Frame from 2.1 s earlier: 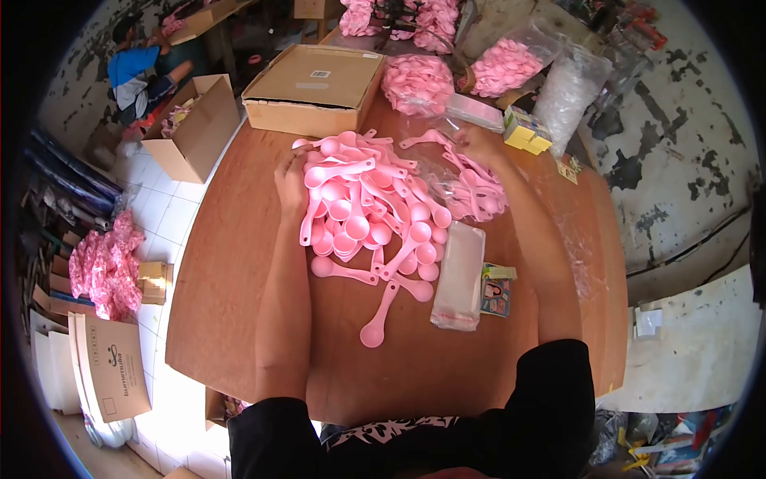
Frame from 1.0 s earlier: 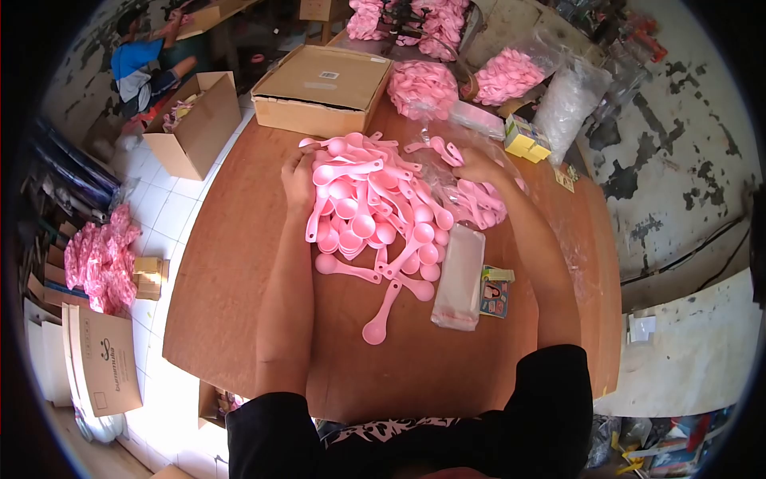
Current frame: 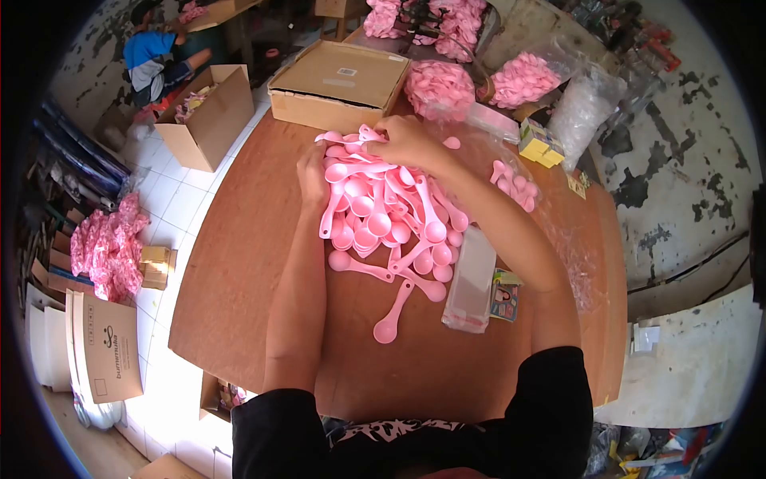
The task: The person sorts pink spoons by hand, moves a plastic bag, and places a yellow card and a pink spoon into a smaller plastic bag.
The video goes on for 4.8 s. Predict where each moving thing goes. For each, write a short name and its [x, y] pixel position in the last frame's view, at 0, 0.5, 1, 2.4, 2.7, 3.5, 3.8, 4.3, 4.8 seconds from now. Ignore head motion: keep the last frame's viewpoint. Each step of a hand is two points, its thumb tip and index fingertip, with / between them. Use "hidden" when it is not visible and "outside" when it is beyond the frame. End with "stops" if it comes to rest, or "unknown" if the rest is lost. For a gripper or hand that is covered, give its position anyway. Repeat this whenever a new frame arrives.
handful of pink spoons: hidden [479, 188] [479, 171] [395, 152] hidden hidden hidden hidden hidden
handful of pink spoons: hidden hidden hidden [520, 186] [520, 186] [476, 165] [470, 162] [458, 110] [370, 113]
right hand: [368, 144]/[379, 133] [481, 186]/[467, 167] [483, 187]/[479, 161] [397, 128]/[397, 106] [482, 153]/[481, 149] [475, 181]/[483, 155] [474, 176]/[476, 148] [471, 129]/[461, 86] [382, 127]/[364, 90]

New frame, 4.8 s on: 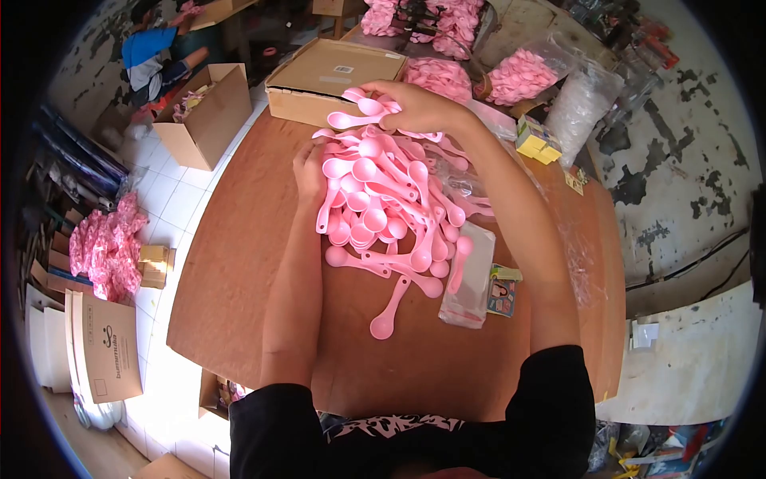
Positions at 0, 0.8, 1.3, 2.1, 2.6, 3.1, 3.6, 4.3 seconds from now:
handful of pink spoons: [365, 109] [353, 128] hidden hidden hidden hidden hidden hidden
handful of pink spoons: [474, 206] [474, 206] [469, 196] [457, 166] [445, 147] [426, 130] [421, 137] hidden
right hand: [378, 123]/[360, 87] [464, 144]/[459, 136] [483, 207]/[471, 184] [455, 178]/[457, 170] [456, 158]/[461, 152] [419, 125]/[423, 124] [469, 162]/[478, 160] [586, 44]/[579, 42]

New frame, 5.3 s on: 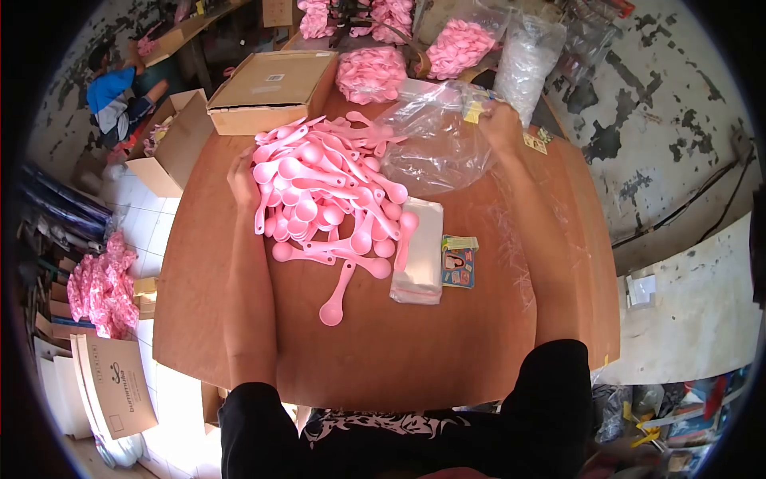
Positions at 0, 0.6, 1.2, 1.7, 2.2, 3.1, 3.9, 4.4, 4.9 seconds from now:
clear plastic bag: [437, 141] [469, 161] [536, 354] [480, 279] [442, 293] [358, 370] [377, 346] [359, 330] [585, 56]
large bag stuffed with clear plastic: [527, 66] [527, 66] [527, 66] [527, 66] [527, 66] [527, 66] [590, 94] [463, 102] [460, 118]
left hand: [248, 150]/[256, 142] [241, 156]/[239, 153] [460, 208]/[460, 180] [452, 215]/[462, 206] [431, 294]/[455, 246] [391, 325]/[392, 311] [392, 328]/[395, 310] [381, 304]/[374, 284] [501, 11]/outside
right hand: [482, 114]/[484, 105] [506, 43]/[505, 24] [537, 170]/[534, 141] [472, 260]/[453, 241] [467, 286]/[448, 238] [511, 115]/[542, 106] [551, 121]/[574, 120] [450, 183]/[465, 157] [446, 186]/[463, 153]

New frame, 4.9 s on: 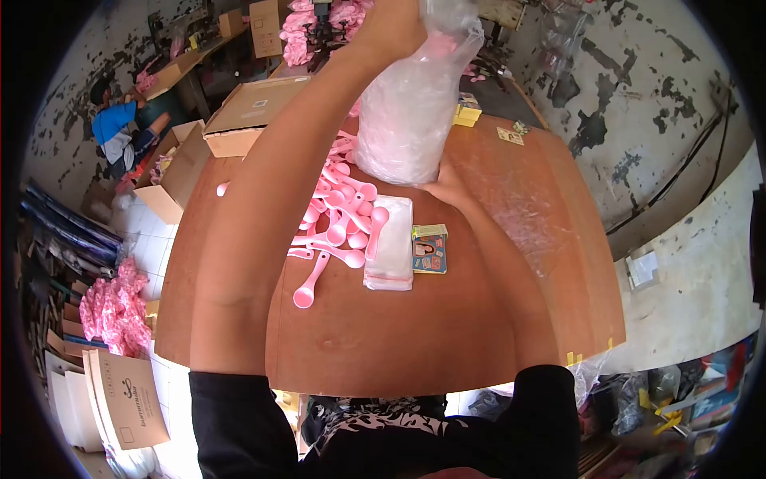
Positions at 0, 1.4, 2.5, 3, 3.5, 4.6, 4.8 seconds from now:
large bag stuffed with clear plastic: [409, 114] [379, 125] [386, 132] [426, 133] [435, 116] [526, 69] [495, 70]
left hand: [410, 10]/outside [351, 46]/[351, 29] [396, 110]/[391, 67] [432, 159]/[409, 105] [440, 111]/[428, 93] [387, 347]/[390, 308] [386, 344]/[389, 310]
right hand: [413, 181]/[428, 149] [417, 92]/[393, 95] [382, 106]/[385, 104] [412, 125]/[408, 123] [453, 179]/[490, 126] [507, 113]/[545, 104] [495, 108]/[523, 97]

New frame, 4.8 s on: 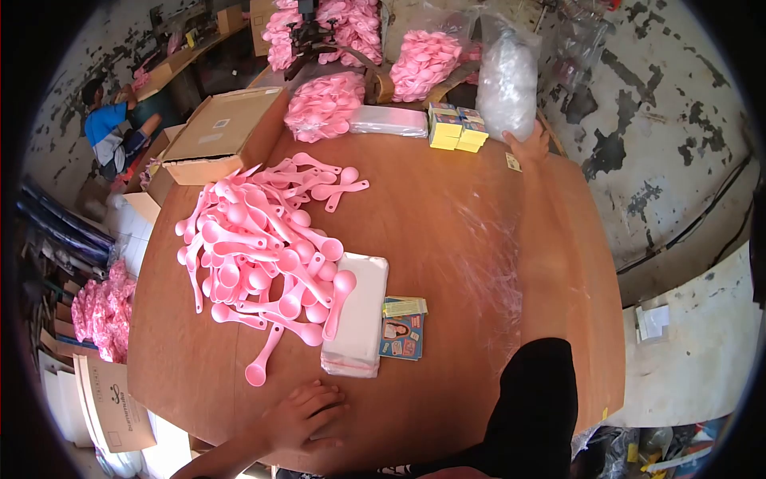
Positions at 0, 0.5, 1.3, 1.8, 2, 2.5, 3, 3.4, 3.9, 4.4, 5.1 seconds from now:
small clear plastic sleeve: [357, 314] [357, 314] [357, 314] [357, 314] [357, 314] [357, 314] [357, 314] [357, 314] [357, 314] [357, 314] [352, 332]
left hand: [341, 439]/[346, 406] [338, 440]/[339, 409] [163, 208]/[164, 204] [199, 184]/[210, 183] [208, 189]/[220, 187] [194, 209]/[206, 196] [172, 173]/[164, 158] [194, 171]/[199, 159] [188, 167]/[192, 159] [278, 382]/[287, 375] [294, 387]/[310, 377]
right hand: [505, 131]/[540, 119] [494, 139]/[509, 118] [268, 354]/[271, 313] [318, 158]/[336, 151] [290, 163]/[300, 166] [270, 255]/[293, 220] [281, 441]/[258, 403] outside/[366, 458] outside/[376, 456] [341, 362]/[346, 359] [357, 371]/[360, 366]

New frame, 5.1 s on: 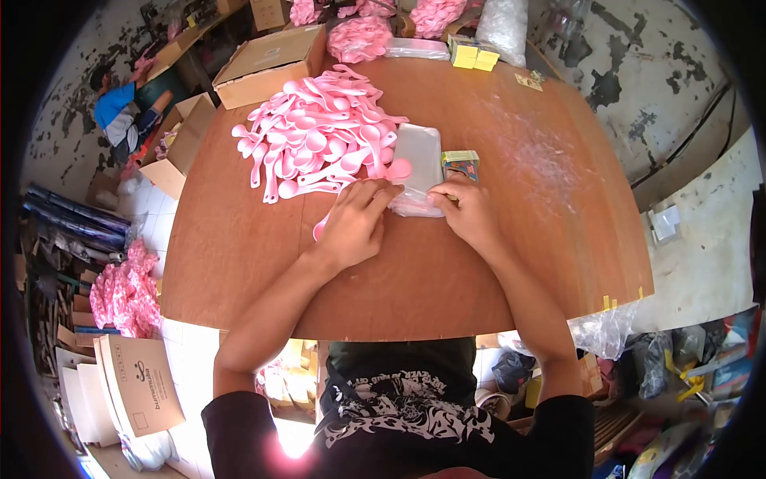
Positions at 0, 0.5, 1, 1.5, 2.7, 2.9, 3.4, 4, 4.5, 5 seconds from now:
small clear plastic sleeve: [418, 180] [417, 189] [409, 209] [396, 202] [400, 228] [400, 227] [388, 248] [371, 249] [400, 275] [398, 289]
yellow card with printed front: [462, 171] [462, 171] [462, 171] [458, 177] [413, 208] [400, 226] [386, 250] [370, 252] [400, 278] [399, 292]
pink spoon: [323, 226] [323, 226] [323, 226] [323, 226] [323, 226] [323, 226] [323, 226] [323, 226] [323, 226] [308, 206]
left hand: [375, 215]/[397, 189] [401, 223]/[410, 201] [406, 224]/[405, 203] [389, 191]/[389, 178] [402, 228]/[397, 178] [402, 222]/[398, 175] [409, 213]/[414, 192] [393, 200]/[402, 197] [411, 289]/[420, 263] [400, 308]/[415, 287]
right hand: [434, 192]/[435, 190] [450, 172]/[453, 171] [453, 169]/[455, 173] [467, 189]/[465, 177] [439, 191]/[437, 186] [429, 207]/[427, 197] [404, 245]/[397, 231] [405, 223]/[401, 215] [408, 169]/[402, 165] [324, 197]/[318, 194]

